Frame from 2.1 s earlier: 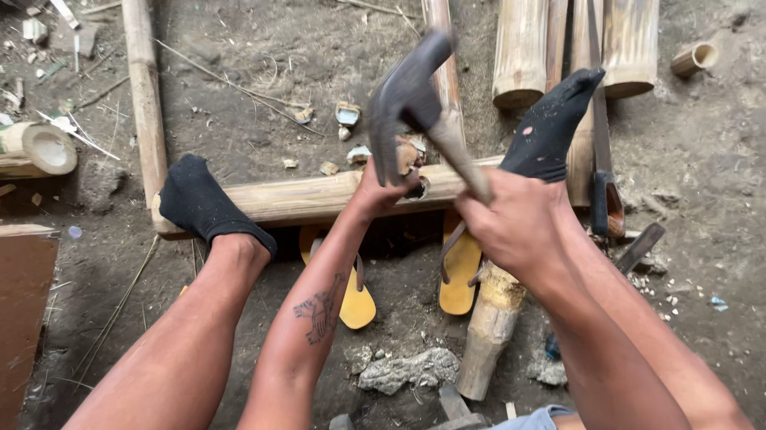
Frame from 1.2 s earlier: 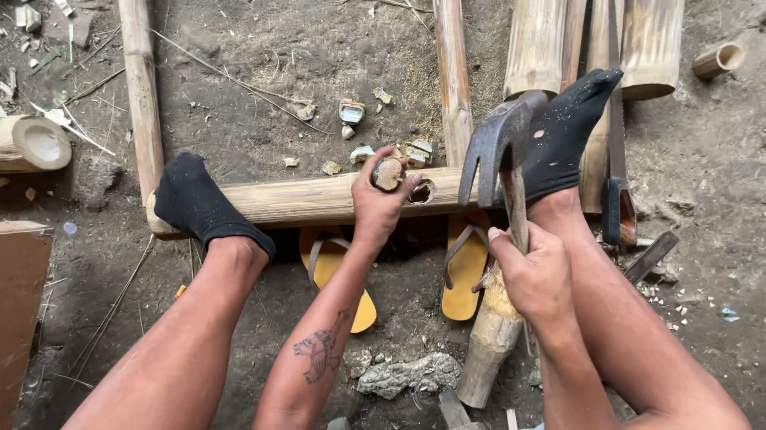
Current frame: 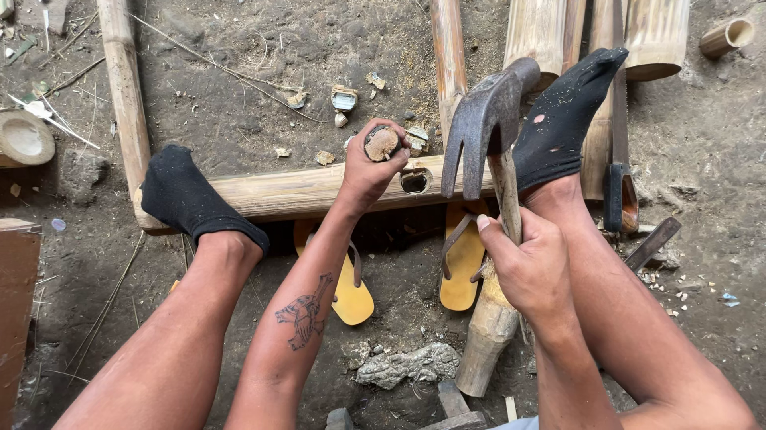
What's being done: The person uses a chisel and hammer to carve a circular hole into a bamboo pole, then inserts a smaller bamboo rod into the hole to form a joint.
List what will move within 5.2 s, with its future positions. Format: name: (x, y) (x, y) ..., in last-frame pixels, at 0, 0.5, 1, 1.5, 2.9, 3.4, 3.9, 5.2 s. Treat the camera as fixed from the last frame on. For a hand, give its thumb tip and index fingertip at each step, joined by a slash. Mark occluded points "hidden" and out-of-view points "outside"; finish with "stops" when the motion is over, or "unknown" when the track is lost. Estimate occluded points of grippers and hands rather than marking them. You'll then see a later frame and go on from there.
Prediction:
claw hammer with wooden handle: (502, 167) (437, 170) (432, 145) (466, 155) (519, 184) (478, 158) (485, 127) (541, 230)
chisel with wooden handle: (384, 148) (409, 170) (411, 161) (437, 196) (449, 146) (431, 137) (439, 133) (390, 179)
left hand: (409, 155)/(404, 139) (423, 172)/(426, 143) (427, 172)/(429, 147) (453, 204)/(444, 183) (456, 172)/(467, 146) (456, 161)/(464, 133) (453, 152)/(450, 133) (403, 173)/(383, 151)
right hand: (483, 220)/(483, 240) (456, 207)/(464, 211) (448, 185)/(458, 189) (463, 203)/(468, 213) (495, 230)/(494, 249) (476, 202)/(483, 220) (491, 180)/(495, 192) (565, 298)/(576, 292)

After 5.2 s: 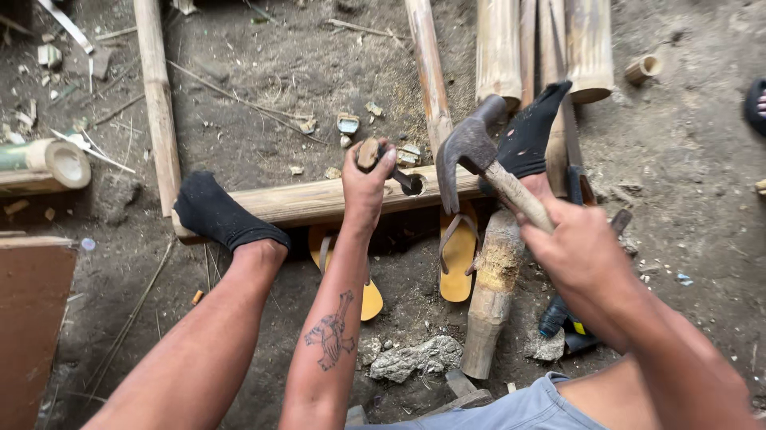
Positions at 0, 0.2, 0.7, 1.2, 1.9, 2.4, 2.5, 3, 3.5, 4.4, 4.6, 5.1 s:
claw hammer with wooden handle: (497, 176) (496, 172) (446, 160) (471, 158) (471, 158) (457, 139) (431, 150) (429, 150) (431, 188) (503, 167) (505, 167) (513, 159)
chisel with wooden handle: (381, 161) (367, 171) (364, 170) (378, 152) (385, 137) (397, 148) (404, 157) hidden hidden (458, 158) (456, 157) (457, 135)
left hand: (392, 153)/(374, 141) (390, 164)/(367, 151) (383, 169)/(376, 156) (396, 153)/(386, 139) (400, 150)/(399, 133) (425, 159)/(414, 137) (422, 155)/(412, 140) (420, 165)/(415, 143) (417, 175)/(406, 155) (476, 159)/(465, 142) (478, 164)/(464, 141) (475, 136)/(460, 120)
right hand: (519, 221)/(528, 222) (543, 212)/(551, 205) (463, 193)/(470, 200) (472, 190)/(476, 201) (476, 190)/(481, 201) (477, 171)/(481, 179) (460, 177)/(466, 176) (450, 181)/(454, 181) (450, 206)/(455, 209) (490, 192)/(495, 203) (492, 192)/(498, 203) (496, 188)/(501, 198)

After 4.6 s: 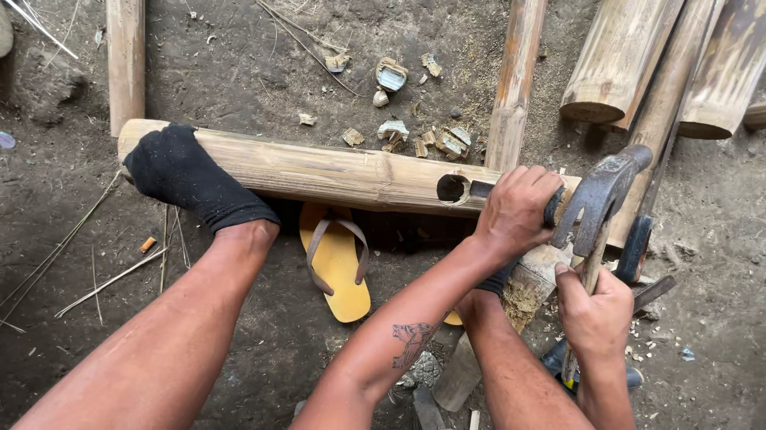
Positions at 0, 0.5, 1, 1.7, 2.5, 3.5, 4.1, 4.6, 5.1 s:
claw hammer with wooden handle: (595, 245) (615, 244) (615, 242) (729, 306) (628, 208) (672, 255) (667, 248) (588, 219) (610, 238)
chisel with wooden handle: (533, 202) (544, 170) (538, 182) (525, 183) (524, 183) (544, 205) (542, 204) (522, 188) (539, 196)
left hand: (557, 222)/(557, 189) (569, 183)/(562, 154) (563, 186)/(554, 156) (557, 193)/(543, 161) (542, 188)/(537, 163) (567, 232)/(573, 199) (565, 234)/(575, 198) (581, 213)/(569, 177) (567, 211)/(565, 181)
right hand: (561, 268)/(564, 288) (572, 270)/(573, 287) (573, 267)/(572, 283) (603, 261)/(605, 271) (604, 263)/(602, 267) (611, 277)/(611, 305) (613, 277)/(607, 300) (591, 247)/(590, 262) (585, 253)/(584, 270)

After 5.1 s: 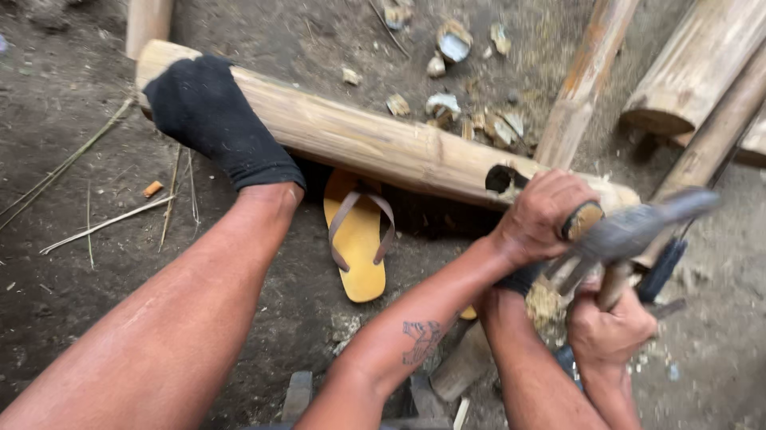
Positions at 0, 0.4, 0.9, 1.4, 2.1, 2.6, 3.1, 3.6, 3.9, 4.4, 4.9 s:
claw hammer with wooden handle: (620, 257) (658, 292) (629, 267) (591, 234) (560, 211) (590, 216) (596, 231) (591, 216) (595, 199) (589, 203) (549, 182)
chisel with wooden handle: (560, 207) (556, 208) (556, 211) (531, 194) (506, 181) (526, 207) (533, 139) (495, 142) (486, 150) (483, 150) (505, 167)
left hand: (586, 225)/(592, 194) (579, 250)/(593, 208) (582, 238)/(589, 204) (587, 218)/(584, 185) (568, 201)/(562, 172) (547, 206)/(542, 176) (549, 174)/(554, 149) (517, 155)/(506, 112) (507, 154)/(506, 133) (504, 156)/(504, 135) (520, 183)/(538, 147)
right hand: (594, 269)/(589, 286) (617, 296)/(609, 299) (597, 275)/(594, 276) (584, 256)/(576, 261) (571, 243)/(572, 242) (576, 240)/(580, 237) (578, 261)/(579, 271) (579, 254)/(578, 269) (589, 241)/(586, 255) (584, 243)/(583, 257) (580, 230)/(593, 220)

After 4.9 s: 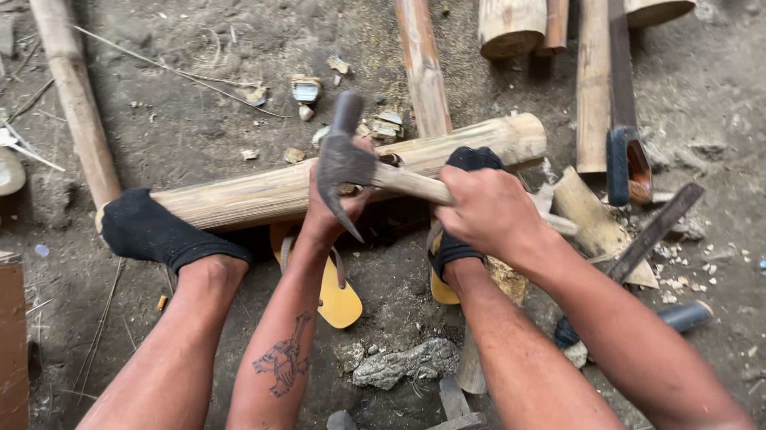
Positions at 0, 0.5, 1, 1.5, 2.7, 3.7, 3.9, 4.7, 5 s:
claw hammer with wooden handle: (389, 177) (386, 176) (399, 183) (411, 164) (383, 200) (423, 174) (456, 184) (515, 172) (509, 173)
chisel with wooden handle: (351, 182) (359, 188) (378, 190) (315, 171) (369, 169) (394, 210) (309, 221) (420, 154) (422, 157)
left hand: (377, 186)/(370, 153) (385, 178)/(385, 152) (394, 191)/(396, 170) (346, 169)/(334, 153) (391, 184)/(386, 165) (402, 208)/(392, 193) (331, 199)/(307, 181) (444, 158)/(428, 139) (449, 162)/(432, 136)
right hand: (442, 203)/(453, 187) (435, 192)/(445, 183) (450, 210)/(463, 201) (452, 202)/(464, 196) (430, 205)/(442, 203) (450, 218)/(459, 215) (461, 226)/(470, 227) (496, 210)/(503, 231) (488, 208)/(494, 226)

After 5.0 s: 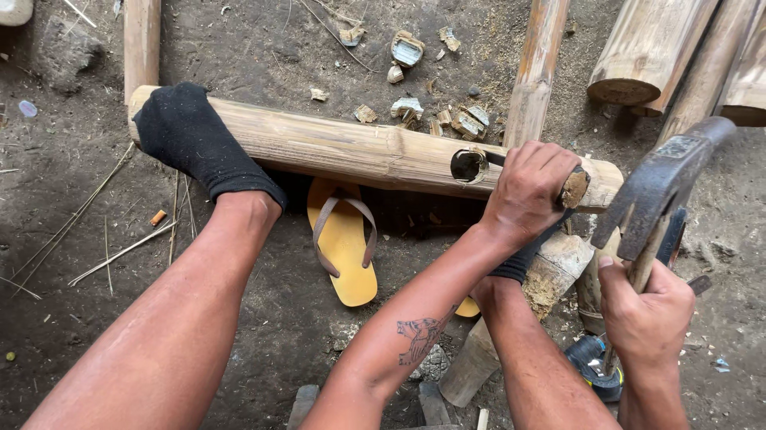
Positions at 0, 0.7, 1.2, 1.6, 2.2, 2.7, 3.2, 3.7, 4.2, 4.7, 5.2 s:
claw hammer with wooden handle: (652, 233) (650, 233) (637, 230) (655, 231) (568, 189) (559, 169) (546, 164) (503, 173) (533, 184) (545, 175) (525, 159)
chisel with wooden handle: (548, 179) (552, 183) (541, 177) (542, 174) (503, 170) (424, 138) (434, 151) (446, 175) (443, 169) (440, 164) (450, 127)
left hand: (577, 196)/(578, 162) (576, 200)/(583, 166) (565, 191)/(567, 158) (560, 187)/(560, 154) (549, 192)/(556, 147) (464, 146)/(444, 120) (467, 160)/(456, 133) (486, 171)/(482, 148) (460, 174)/(458, 135) (472, 169)/(465, 142) (479, 155)/(480, 120)
right hand: (608, 261)/(607, 281) (611, 265)/(608, 283) (591, 245)/(580, 259) (583, 231)/(579, 248) (558, 240)/(562, 246) (555, 224)/(565, 239) (557, 224)/(562, 233) (570, 225)/(577, 214) (593, 250)/(606, 245) (593, 249)/(610, 242) (554, 227)/(560, 230)

